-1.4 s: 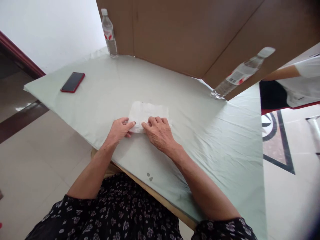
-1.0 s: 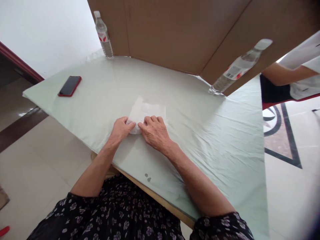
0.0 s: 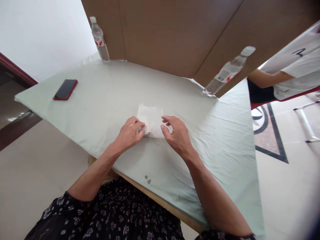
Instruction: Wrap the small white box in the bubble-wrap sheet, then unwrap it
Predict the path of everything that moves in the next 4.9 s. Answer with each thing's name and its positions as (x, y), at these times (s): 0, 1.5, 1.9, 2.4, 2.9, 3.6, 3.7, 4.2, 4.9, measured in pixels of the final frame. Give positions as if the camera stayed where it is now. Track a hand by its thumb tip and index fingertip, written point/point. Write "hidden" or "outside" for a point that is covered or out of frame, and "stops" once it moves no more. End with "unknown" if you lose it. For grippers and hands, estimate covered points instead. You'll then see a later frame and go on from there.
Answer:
translucent bubble-wrap sheet: (151, 121) (145, 116) (144, 117) (143, 116) (144, 116) (144, 118) (144, 117) (146, 124) (144, 135)
left hand: (142, 130)/(144, 128) (144, 131)/(146, 131) (145, 132)/(149, 125) (145, 129)/(144, 130) (145, 129)/(150, 122) (145, 128)/(149, 125) (145, 128)/(149, 125) (145, 129)/(140, 115) (136, 139)/(141, 129)
right hand: (161, 127)/(158, 120) (147, 125)/(153, 114) (151, 129)/(151, 117) (151, 133)/(145, 116) (151, 122)/(147, 113) (143, 112)/(146, 113) (143, 111)/(145, 112) (145, 122)/(145, 123) (145, 140)/(142, 134)

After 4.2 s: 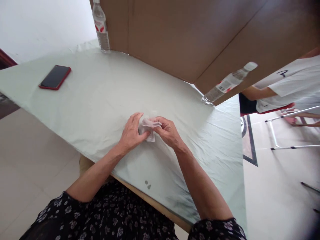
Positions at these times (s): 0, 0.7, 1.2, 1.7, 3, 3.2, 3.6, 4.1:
translucent bubble-wrap sheet: (150, 127) (146, 139) (150, 132) (150, 126) (150, 130) (150, 130) (148, 132) (149, 134)
left hand: (147, 131)/(144, 116) (138, 141)/(144, 132) (147, 127)/(144, 130) (150, 132)/(150, 119) (149, 136)/(152, 119) (149, 136)/(152, 118) (149, 132)/(153, 124) (152, 132)/(153, 128)
right hand: (150, 125)/(149, 125) (148, 144)/(145, 137) (152, 132)/(150, 120) (151, 130)/(153, 118) (158, 127)/(155, 122) (161, 126)/(161, 118) (151, 131)/(152, 123) (155, 124)/(153, 127)

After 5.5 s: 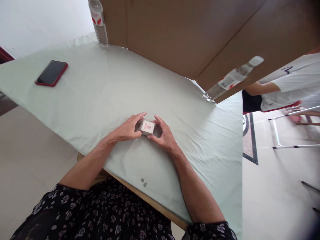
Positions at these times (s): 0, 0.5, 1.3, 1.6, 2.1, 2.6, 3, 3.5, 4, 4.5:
left hand: (139, 133)/(145, 113) (143, 133)/(145, 112) (139, 129)/(142, 109) (134, 121)/(138, 111) (133, 114)/(134, 111) (139, 130)/(144, 112) (139, 129)/(144, 112) (140, 130)/(146, 112) (142, 130)/(146, 110) (143, 130)/(147, 111)
right hand: (147, 137)/(154, 115) (148, 135)/(156, 114) (149, 133)/(156, 115) (154, 130)/(157, 116) (160, 126)/(160, 118) (158, 127)/(159, 118) (157, 127)/(158, 118) (158, 127)/(159, 119) (159, 129)/(161, 120) (155, 127)/(155, 119)

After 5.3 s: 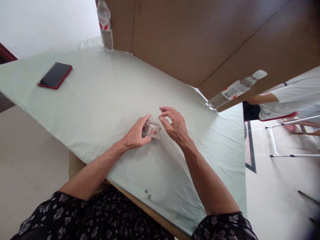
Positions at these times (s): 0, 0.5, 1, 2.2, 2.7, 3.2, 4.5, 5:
translucent bubble-wrap sheet: (154, 127) (155, 128) (157, 128) (161, 125) (157, 124) (154, 136) stops
left hand: (149, 137)/(152, 114) (152, 139)/(151, 116) (153, 132)/(155, 120) (141, 122)/(139, 124) (135, 118)/(134, 111) (146, 132)/(148, 124) (144, 145)/(146, 124) (144, 138)/(145, 125)
right hand: (161, 117)/(159, 119) (167, 102)/(165, 104) (156, 123)/(160, 122) (173, 117)/(172, 122) (177, 118)/(176, 115) (163, 145)/(157, 138) (154, 154)/(155, 134) (157, 153)/(158, 133)

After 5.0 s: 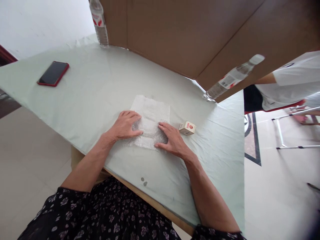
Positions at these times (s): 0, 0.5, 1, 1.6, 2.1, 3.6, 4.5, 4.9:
translucent bubble-wrap sheet: (149, 123) (149, 123) (149, 123) (149, 123) (144, 121) (150, 116) stops
small white box with red logo: (187, 128) (186, 128) (149, 123) (149, 124) (149, 124) (148, 126) (148, 127) hidden
left hand: (141, 130)/(142, 118) (140, 135)/(142, 117) (140, 135)/(143, 114) (140, 134)/(142, 115) (141, 125)/(142, 115) (143, 121)/(140, 122) (143, 121)/(140, 122) (140, 122)/(139, 118)
right hand: (154, 144)/(155, 125) (182, 129)/(185, 118) (149, 126)/(145, 115) (151, 130)/(150, 117) (153, 138)/(149, 138) (153, 123)/(154, 125) (156, 121)/(155, 121) (147, 129)/(144, 129)

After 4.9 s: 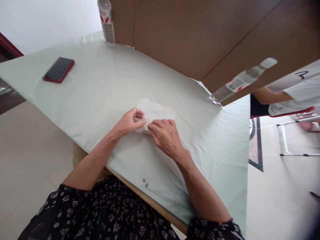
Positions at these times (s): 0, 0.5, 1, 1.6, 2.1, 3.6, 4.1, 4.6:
translucent bubble-wrap sheet: (154, 117) (153, 116) (154, 115) (159, 115) (161, 115) (155, 116) stops
left hand: (144, 123)/(142, 118) (135, 120)/(129, 115) (140, 124)/(136, 125) (146, 122)/(144, 123) (146, 128)/(152, 131) (151, 128)/(153, 127) (152, 129)/(154, 124) (154, 129)/(154, 118)
right hand: (150, 130)/(147, 130) (150, 129)/(147, 128) (149, 129)/(145, 128) (150, 130)/(147, 120) (158, 128)/(150, 118) (160, 124)/(164, 111) (158, 128)/(157, 115) (163, 134)/(157, 116)

